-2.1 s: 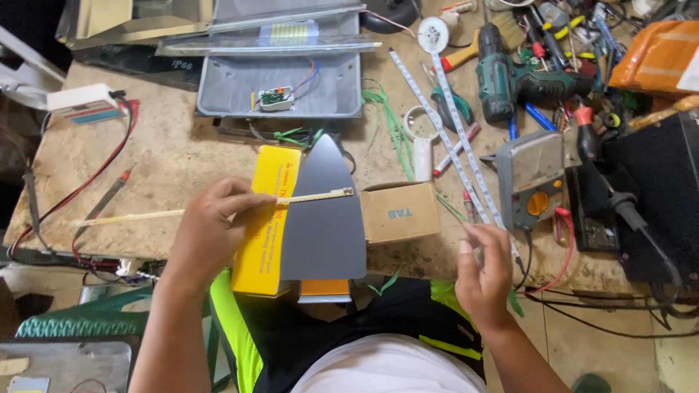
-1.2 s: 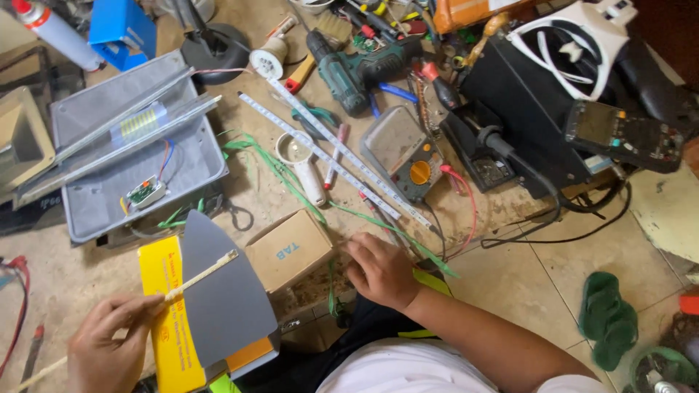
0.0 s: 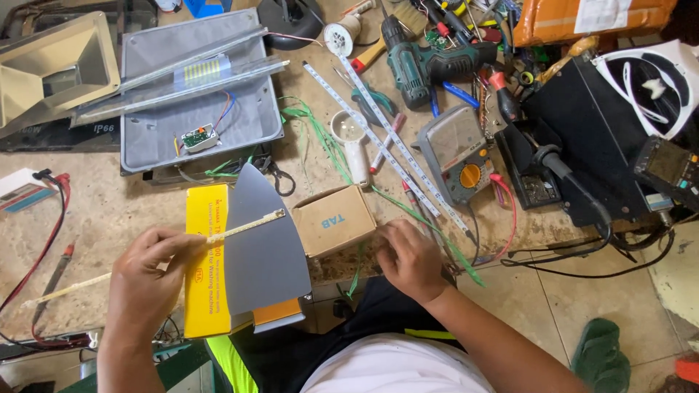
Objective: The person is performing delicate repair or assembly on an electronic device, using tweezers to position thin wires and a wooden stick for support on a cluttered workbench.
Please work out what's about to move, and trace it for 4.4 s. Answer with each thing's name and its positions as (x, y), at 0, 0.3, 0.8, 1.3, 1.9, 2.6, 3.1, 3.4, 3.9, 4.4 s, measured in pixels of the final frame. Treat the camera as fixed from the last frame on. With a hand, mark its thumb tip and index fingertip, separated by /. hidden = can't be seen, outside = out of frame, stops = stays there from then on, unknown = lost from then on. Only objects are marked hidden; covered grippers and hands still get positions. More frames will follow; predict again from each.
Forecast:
long cream LED strip: (156, 259) (156, 260) (160, 256) (164, 253) (169, 255) (174, 257) (175, 262) (176, 261) (141, 263) (139, 265)
green cordless drill: (418, 63) (418, 63) (418, 63) (418, 63) (392, 49) stops
left hand: (202, 257)/(203, 239) (202, 258)/(201, 239) (194, 262)/(195, 240) (194, 270)/(195, 242) unknown
right hand: (384, 243)/(376, 231) (383, 244)/(378, 232) (447, 206)/(444, 193) (489, 64)/(490, 48) (430, 62)/(408, 28) (464, 82)/(481, 89) (480, 18)/(481, 26) (480, 58)/(486, 21) (458, 75)/(474, 53) (459, 75)/(472, 56)

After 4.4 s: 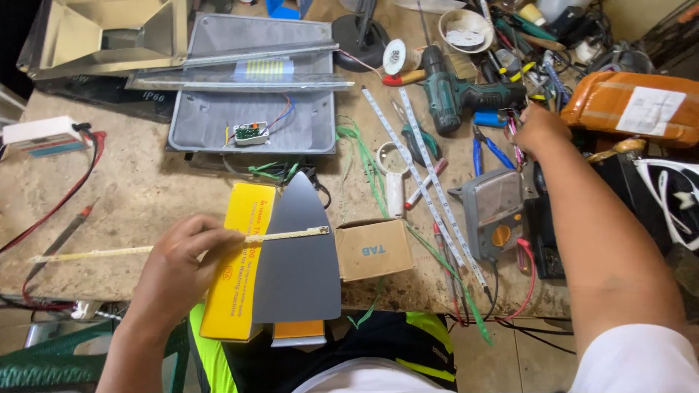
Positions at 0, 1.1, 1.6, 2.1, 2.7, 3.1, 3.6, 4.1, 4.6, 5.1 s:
black tweezers: hidden hidden (542, 115) (451, 190) (417, 217) (432, 213) (437, 234) (439, 210) (426, 210) (427, 204)
small pink stick tool: hidden hidden (524, 132) (440, 225) (416, 234) (420, 222) (420, 233) (411, 237) (418, 227) (409, 228)
right hand: (507, 136)/(522, 122) (512, 141)/(527, 119) (529, 138)/(539, 114) (442, 206)/(445, 188) (407, 231)/(418, 211) (436, 222)/(438, 203) (445, 250)/(441, 227) (430, 216)/(430, 206) (428, 220)/(426, 201) (420, 213)/(423, 198)

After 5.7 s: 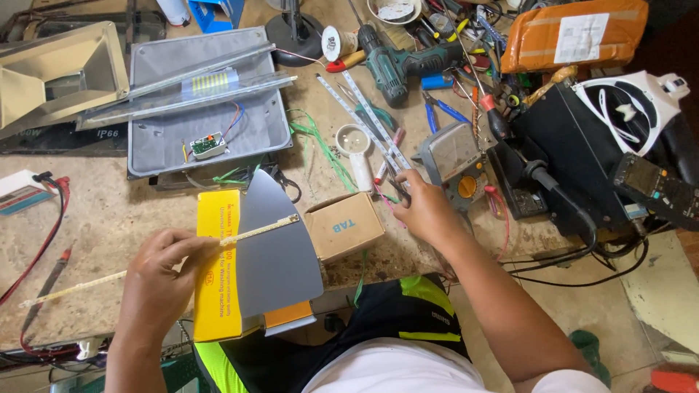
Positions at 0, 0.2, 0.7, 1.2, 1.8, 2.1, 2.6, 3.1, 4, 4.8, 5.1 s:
long cream LED strip: (159, 261) (160, 262) (157, 261) (135, 268) (139, 265) (137, 266) (140, 265) (135, 268) (150, 262) stops
black tweezers: (400, 192) (420, 166) (343, 189) (264, 204) (261, 203) (262, 204) (262, 203) (255, 201) (237, 211) (199, 211) (218, 211)
small pink stick tool: (387, 201) (391, 216) (391, 216) hidden hidden hidden hidden hidden hidden hidden hidden
left hand: (213, 257)/(216, 240) (212, 255)/(216, 240) (210, 247)/(215, 246) (211, 247)/(212, 244) (211, 247)/(213, 244) (211, 247)/(213, 244) (211, 247)/(214, 243) (205, 240)/(206, 226) (234, 208)/(240, 198) (209, 213)/(187, 209) (226, 210)/(206, 200)
right hand: (397, 209)/(398, 180) (416, 185)/(418, 163) (346, 201)/(336, 185) (252, 220)/(247, 216) (252, 219)/(247, 214) (253, 219)/(249, 214) (254, 218)/(250, 214) (248, 218)/(248, 218) (295, 223)/(292, 218) stops

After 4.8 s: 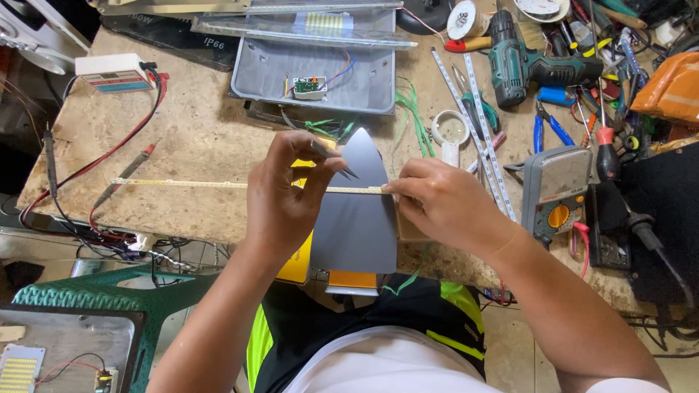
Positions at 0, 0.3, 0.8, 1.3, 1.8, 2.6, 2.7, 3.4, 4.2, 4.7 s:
black tweezers: (328, 154) (344, 160) (323, 154) (336, 165) (348, 166) (345, 168) (345, 168) (347, 170) (350, 170) (356, 168)
left hand: (335, 159)/(318, 147) (350, 161)/(340, 144) (316, 142)/(309, 132) (332, 157)/(325, 146) (345, 162)/(347, 156) (342, 163)/(344, 155) (342, 163)/(344, 155) (343, 165)/(347, 157) (349, 165)/(352, 158) (354, 164)/(358, 154)
right hand: (395, 202)/(392, 192) (395, 200)/(392, 192) (395, 201)/(390, 192) (395, 201)/(392, 192) (395, 201)/(392, 192) (394, 203)/(391, 192) (395, 203)/(391, 192) (394, 202)/(391, 192) (395, 199)/(390, 189) (476, 207)/(468, 194)

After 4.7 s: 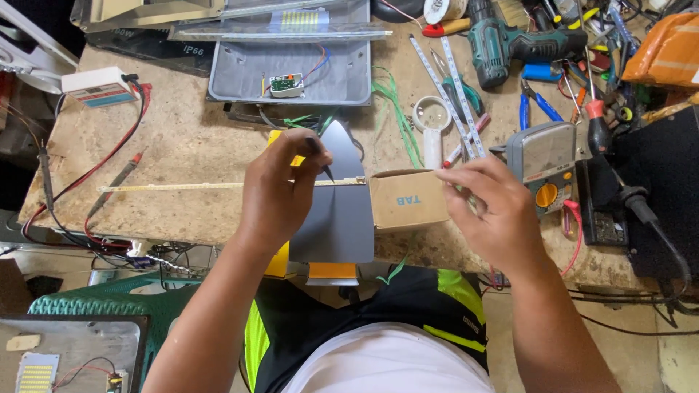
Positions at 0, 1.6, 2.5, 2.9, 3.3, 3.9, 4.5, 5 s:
black desk lamp: (398, 8) hidden outside stops
white LED strip: (452, 116) (452, 116) (452, 116) (462, 123) (465, 127) (464, 119) stops
left hand: (320, 154)/(321, 144) (318, 163)/(315, 161) (314, 164)/(315, 158) (316, 166)/(317, 159) (319, 166)/(320, 160) stops

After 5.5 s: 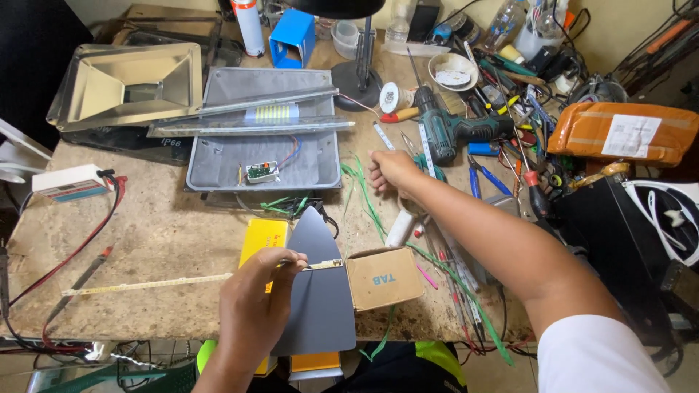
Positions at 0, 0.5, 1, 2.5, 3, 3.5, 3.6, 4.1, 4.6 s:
black desk lamp: (363, 49) outside (401, 18) (369, 78) stops
white LED strip: (423, 196) (423, 196) (423, 196) (433, 229) (424, 224) (384, 194) (326, 175) (235, 141) (275, 161)
right hand: (371, 151)/(371, 166) (342, 50)/(358, 49) (352, 79)/(351, 98) (420, 211)/(424, 206) (415, 213)/(424, 209) (382, 185)/(380, 177) (341, 168)/(333, 160) (252, 142)/(247, 131) (470, 191)/(467, 171)

